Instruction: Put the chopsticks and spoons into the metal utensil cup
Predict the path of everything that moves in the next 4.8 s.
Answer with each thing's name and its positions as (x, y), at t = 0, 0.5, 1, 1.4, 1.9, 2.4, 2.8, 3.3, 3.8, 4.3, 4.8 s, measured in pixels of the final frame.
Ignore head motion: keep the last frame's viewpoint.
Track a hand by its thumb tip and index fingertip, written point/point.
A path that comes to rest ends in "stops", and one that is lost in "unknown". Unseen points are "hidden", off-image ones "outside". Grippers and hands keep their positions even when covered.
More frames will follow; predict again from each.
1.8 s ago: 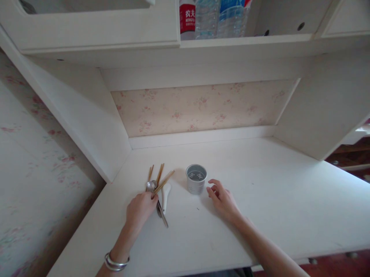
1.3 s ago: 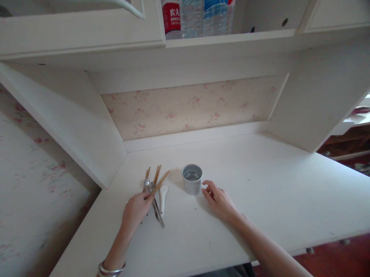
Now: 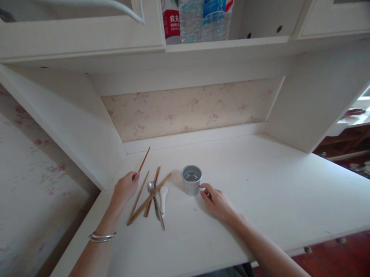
brown wooden chopstick: (140, 168) (167, 140) (182, 142) (188, 151) (189, 159) stops
wooden chopstick: (138, 198) (138, 198) (138, 198) (138, 198) (138, 198) (138, 198) (138, 198) (138, 198) (110, 199) (92, 199) (197, 152)
left hand: (140, 174)/(141, 178) (172, 146)/(172, 142) (185, 145)/(184, 141) (191, 154)/(190, 152) (191, 164)/(191, 164) (191, 171)/(187, 161) (198, 186)/(190, 169) stops
right hand: (203, 192)/(199, 189) (203, 192)/(200, 188) (203, 192)/(200, 188) (203, 192)/(199, 188) (203, 193)/(199, 189) (203, 193)/(199, 189) (194, 189)/(193, 189) (101, 213)/(109, 204) (120, 203)/(123, 189) (117, 194)/(116, 197) (194, 152)/(193, 147)

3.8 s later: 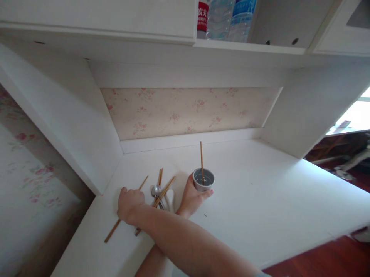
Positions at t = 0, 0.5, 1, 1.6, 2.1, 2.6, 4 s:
wooden chopstick: (127, 209) (120, 211) (214, 155) (211, 158) (205, 162) (204, 162) hidden
left hand: (214, 191)/(203, 174) (214, 192)/(204, 176) (215, 192)/(204, 175) (217, 192)/(204, 174) (217, 192)/(203, 174) (217, 192)/(203, 174) (158, 209)/(154, 217)
right hand: (122, 210)/(125, 194) (123, 201)/(121, 205) (213, 155)/(210, 149) (213, 158)/(208, 160) (208, 166)/(203, 168) (207, 168)/(203, 169) (206, 184)/(206, 169)

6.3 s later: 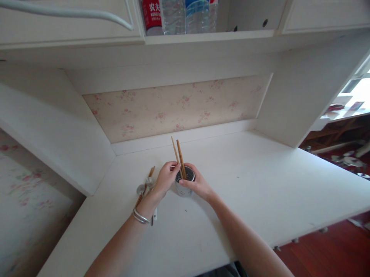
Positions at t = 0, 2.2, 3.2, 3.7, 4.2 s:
light wooden chopstick: hidden (135, 204) (163, 158) (190, 155) (184, 162)
left hand: (180, 165)/(180, 164) (185, 194)/(176, 176) (180, 178)/(179, 173) (190, 194)/(183, 174) (191, 194)/(182, 174)
right hand: (181, 183)/(183, 166) (138, 205)/(138, 199) (160, 174)/(156, 165) (189, 156)/(188, 158) (184, 164)/(183, 168)

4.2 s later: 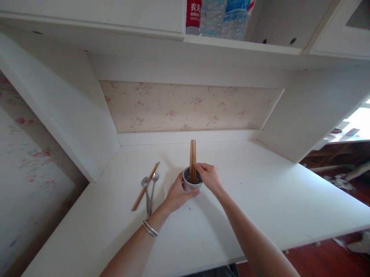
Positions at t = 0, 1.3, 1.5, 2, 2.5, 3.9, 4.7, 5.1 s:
wooden chopstick: (145, 186) (148, 184) (146, 184) (137, 176) (136, 177) (186, 147) (189, 161) (190, 161)
metal spoon with wide handle: (147, 196) (147, 196) (147, 196) (143, 184) (146, 185) (151, 184) stops
left hand: (200, 192)/(191, 172) (145, 191)/(140, 197) (147, 193)/(139, 202) (138, 183)/(133, 188) (132, 180)/(133, 181) (193, 162)/(190, 160) (193, 165)/(191, 163) (193, 162)/(193, 165)
right hand: (196, 163)/(192, 167) (195, 182)/(197, 167) stops

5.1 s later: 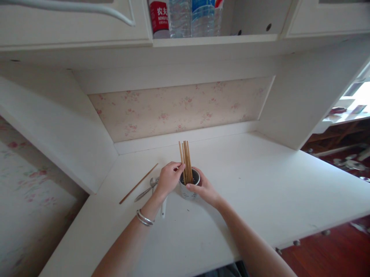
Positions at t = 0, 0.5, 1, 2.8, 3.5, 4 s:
brown wooden chopstick: (139, 183) (139, 183) (139, 183) (125, 185) (178, 135) (182, 162)
left hand: (184, 164)/(185, 166) (184, 165)/(185, 172) (186, 171)/(187, 167) (195, 193)/(187, 175) (193, 197)/(185, 174) (193, 198)/(185, 174)
right hand: (187, 186)/(188, 168) (187, 186)/(188, 168) (187, 186)/(188, 168) (129, 179)/(135, 178) (186, 142)/(186, 139) (190, 160)/(189, 163)

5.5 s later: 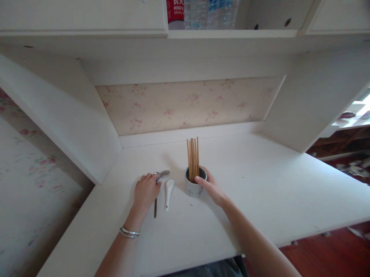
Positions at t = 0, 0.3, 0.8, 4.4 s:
metal spoon with wide handle: (158, 176) (159, 177) (158, 176) (188, 170)
thin long-handled metal spoon: (156, 202) (156, 202) (156, 202) (191, 162)
left hand: (158, 182)/(158, 179) (158, 181)/(158, 180) (157, 179)/(157, 181) (204, 192)/(196, 172)
right hand: (196, 177)/(194, 167) (196, 176)/(194, 167) (196, 177)/(194, 168) (193, 159)/(192, 164)

